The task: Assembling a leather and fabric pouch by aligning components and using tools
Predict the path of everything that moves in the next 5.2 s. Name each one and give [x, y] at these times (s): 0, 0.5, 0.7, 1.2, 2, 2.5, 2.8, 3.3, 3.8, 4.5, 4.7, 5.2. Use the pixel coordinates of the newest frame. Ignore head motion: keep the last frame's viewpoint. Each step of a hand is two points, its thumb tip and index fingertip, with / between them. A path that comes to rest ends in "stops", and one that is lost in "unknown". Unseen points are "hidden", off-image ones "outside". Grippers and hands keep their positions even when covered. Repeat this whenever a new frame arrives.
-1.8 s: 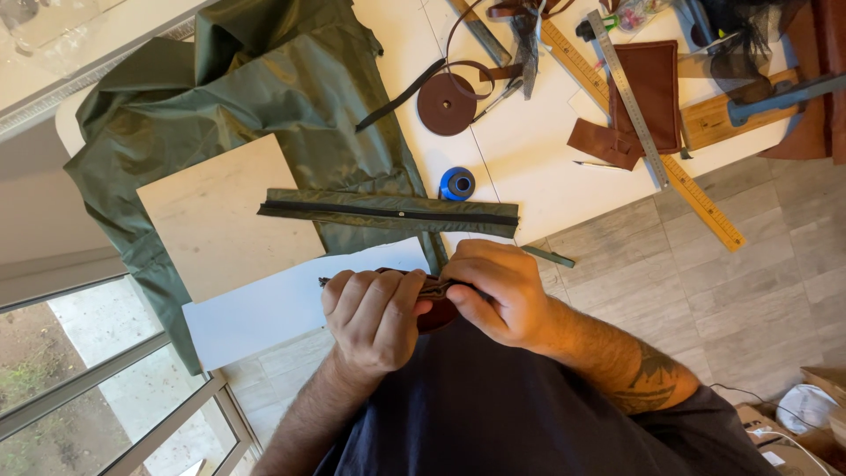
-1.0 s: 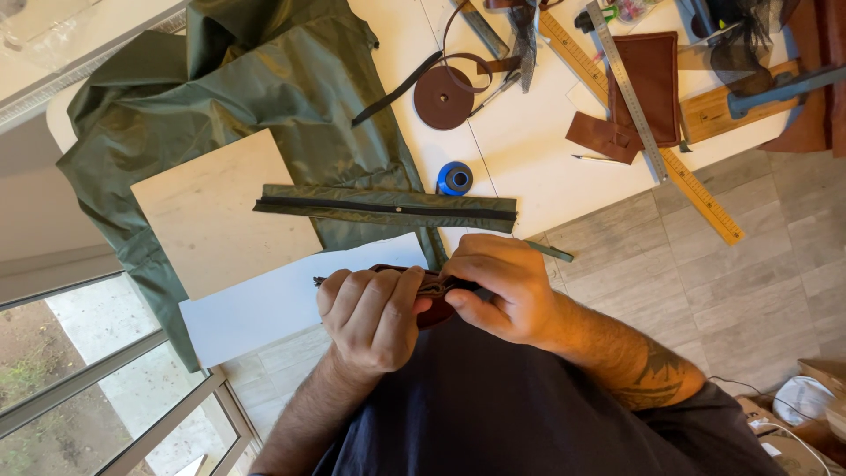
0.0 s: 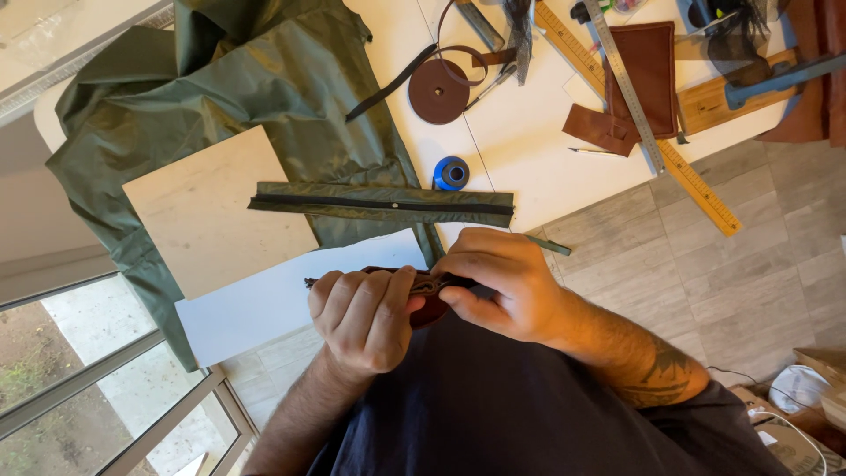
brown leather pouch: [420, 294] [425, 299] [426, 293] [426, 279] [421, 258] [432, 256] [430, 262] [392, 358] [370, 375] [352, 296] [356, 285] [320, 257]
black thread snips: [455, 280] [477, 274] [467, 279] [465, 276] [466, 265] [473, 269] [472, 274] [467, 223] [487, 250] [455, 238] [442, 244] [500, 216]
left hand: [428, 300]/[414, 270] [434, 306]/[421, 272] [432, 302]/[417, 272] [436, 299]/[418, 269] [429, 282]/[420, 263] [436, 284]/[425, 265] [418, 274]/[427, 273] [380, 276]/[433, 260] [380, 291]/[412, 261] [353, 261]/[353, 261] [357, 262]/[356, 260] [317, 273]/[314, 266]
right hand: [440, 286]/[434, 274] [458, 284]/[446, 271] [449, 290]/[445, 273] [449, 281]/[442, 270] [453, 273]/[450, 264] [454, 275]/[453, 266] [450, 278]/[458, 277] [464, 228]/[446, 222] [467, 267]/[470, 262] [435, 244]/[443, 238] [423, 246]/[433, 245] [489, 212]/[494, 210]

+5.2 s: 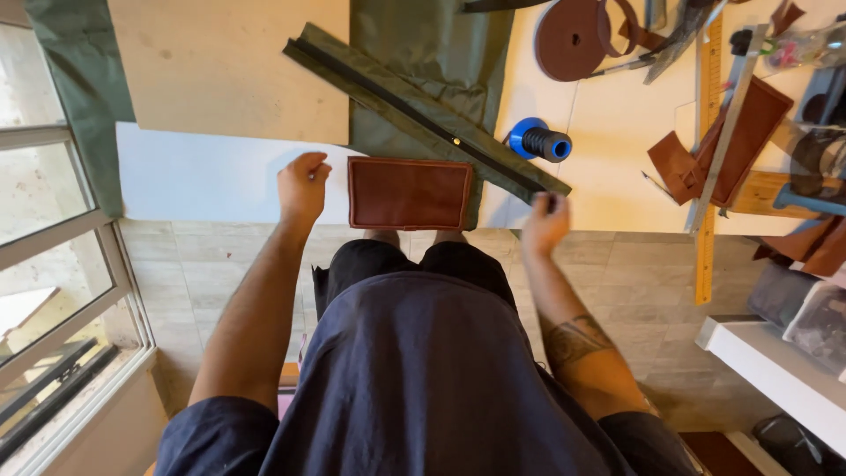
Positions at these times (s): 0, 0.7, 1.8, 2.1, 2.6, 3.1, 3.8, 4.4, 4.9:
brown leather pouch: [410, 194] [410, 194] [410, 194] [410, 194] [410, 194] [410, 194] [405, 230] [590, 328] hidden
green fabric zipper strip: [430, 124] [424, 117] [377, 139] [398, 198] [401, 182] [401, 181] [415, 214] [470, 259] [318, 160]
black thread snips: [550, 202] [594, 182] stops
left hand: [328, 169]/[327, 158] [341, 237]/[341, 231] [409, 190]/[408, 177] [390, 178]/[382, 183] [394, 173]/[387, 161] [392, 156]/[386, 161] [406, 206]/[405, 200] [533, 263]/[511, 276] [435, 240]/[445, 251]
right hand: [542, 193]/[547, 194] [538, 185]/[544, 176] [425, 196]/[422, 197] [408, 178]/[411, 175] [413, 164]/[418, 155] [410, 160]/[418, 158] [425, 208]/[431, 204] [546, 283]/[547, 270] [817, 70]/outside

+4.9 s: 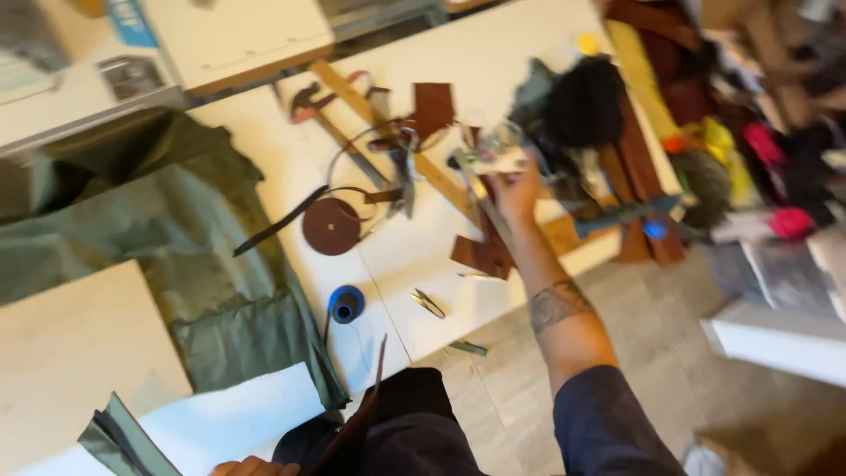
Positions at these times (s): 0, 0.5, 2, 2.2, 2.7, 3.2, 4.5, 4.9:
brown leather pouch: hidden hidden outside outside [244, 473] [239, 455] outside outside
green fabric zipper strip: [132, 443] outside outside outside outside outside outside outside
clear glass jar: [494, 149] [508, 134] [455, 273] [458, 271] [439, 200] [400, 234] stops
bunch of colorful sewing clips: [480, 155] [489, 143] [419, 265] stops
left hand: outside outside/[310, 475] [314, 455]/[310, 460] [312, 470]/[308, 468] outside outside/[276, 474] outside outside
right hand: [485, 169]/[515, 150] [500, 125]/[527, 112] [441, 292]/[443, 270] [435, 259]/[453, 253] [434, 199]/[469, 171] [443, 233]/[436, 218] outside outside

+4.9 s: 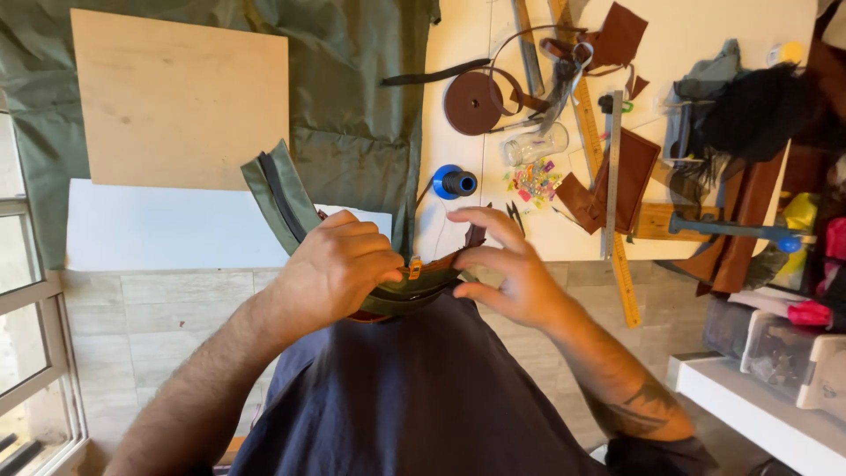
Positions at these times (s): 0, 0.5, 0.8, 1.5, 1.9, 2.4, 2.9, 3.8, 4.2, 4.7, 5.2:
brown leather pouch: [370, 315] [358, 309] [340, 307] hidden hidden hidden hidden hidden hidden hidden hidden
green fabric zipper strip: [403, 296] [400, 285] [389, 284] [403, 295] [419, 301] [430, 307] [435, 312] [425, 299] [412, 284] [425, 287] [447, 281]
orange sewing clip: [414, 270] [406, 253] [392, 248] [370, 269] hidden hidden hidden hidden hidden [400, 254] hidden
yellow sewing clip: hidden hidden hidden hidden hidden hidden [510, 178] [435, 279] [408, 264] [407, 251] hidden
left hand: [408, 268]/[383, 274] [400, 255]/[375, 262] [386, 249]/[365, 256] [385, 289]/[388, 268] [421, 283]/[398, 284] [418, 294]/[415, 289] [433, 302]/[412, 306] [431, 282]/[406, 291] [404, 267]/[385, 277] [419, 275]/[424, 232] [430, 251]/[417, 260]
right hand: [447, 292]/[458, 266] [447, 275]/[469, 243] [448, 283]/[464, 232] [439, 284]/[442, 282] [443, 286]/[449, 282] [524, 193]/[528, 200] [510, 180]/[511, 182] [440, 276]/[449, 279] [453, 264]/[448, 254] [445, 257]/[446, 261] [483, 246]/[483, 244]

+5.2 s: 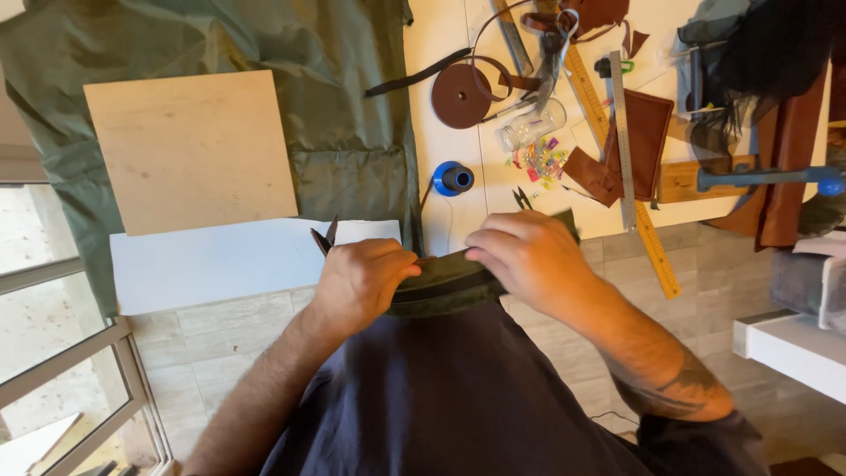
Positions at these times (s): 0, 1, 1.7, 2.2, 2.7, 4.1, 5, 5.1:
brown leather pouch: hidden [412, 251] [401, 262] [421, 247] [441, 232] [473, 236] [447, 231] [450, 228]
green fabric zipper strip: [439, 288] [458, 304] [452, 315] [441, 324] [455, 310] [494, 280] [467, 283] [470, 280]
left hand: [418, 261]/[409, 271] [420, 276]/[417, 267] [415, 289]/[413, 282] [389, 296]/[406, 284] [458, 272]/[453, 257] [474, 249]/[473, 243] [434, 263]/[432, 250] [435, 260]/[434, 250]
right hand: [469, 249]/[470, 247] [486, 259]/[490, 251] [475, 258]/[481, 250] [472, 279]/[480, 275] [469, 267]/[480, 265] [533, 244]/[552, 253] [558, 198]/[554, 196] [537, 192]/[544, 200]

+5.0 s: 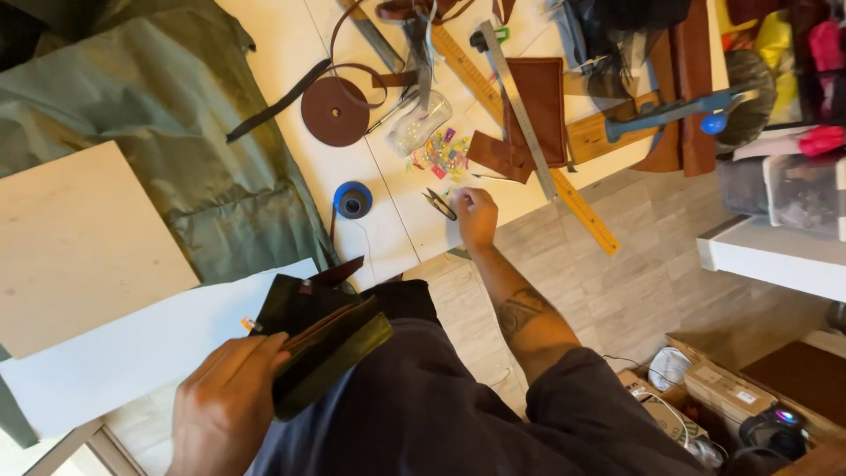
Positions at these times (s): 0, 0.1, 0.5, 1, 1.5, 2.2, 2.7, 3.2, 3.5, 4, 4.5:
brown leather pouch: [293, 307] [295, 304] [281, 306] [256, 318] [227, 333] [227, 351] hidden hidden hidden [303, 307] [306, 307]
green fabric zipper strip: [330, 357] [333, 353] [335, 332] [316, 348] [305, 371] [264, 402] [260, 405] [271, 414] [296, 411] [361, 361] [368, 348]
orange sewing clip: [247, 324] [248, 325] [235, 332] [218, 341] [201, 350] [195, 355] [174, 354] [211, 338] [232, 329] [266, 315] [264, 314]
green sewing clip: hidden [442, 196] [460, 188] [293, 316] [258, 350] [294, 347] hidden hidden hidden [356, 322] [363, 313]
left hand: [285, 349]/[280, 335] [283, 346]/[280, 336] [288, 330]/[288, 320] [277, 331]/[281, 331] [264, 348]/[273, 348] outside/[193, 364] [287, 443]/[196, 354] [231, 394]/[248, 373] [283, 387]/[279, 364] [307, 354]/[308, 343] [321, 344]/[318, 334]
right hand: [462, 194]/[459, 192] [443, 190]/[454, 195] [456, 178]/[461, 181] [296, 321]/[314, 315] [265, 350]/[282, 351] [279, 376]/[280, 358] [259, 367]/[268, 364] [276, 369]/[287, 368] [278, 376]/[294, 365] [444, 183]/[440, 176] [459, 178]/[454, 157]

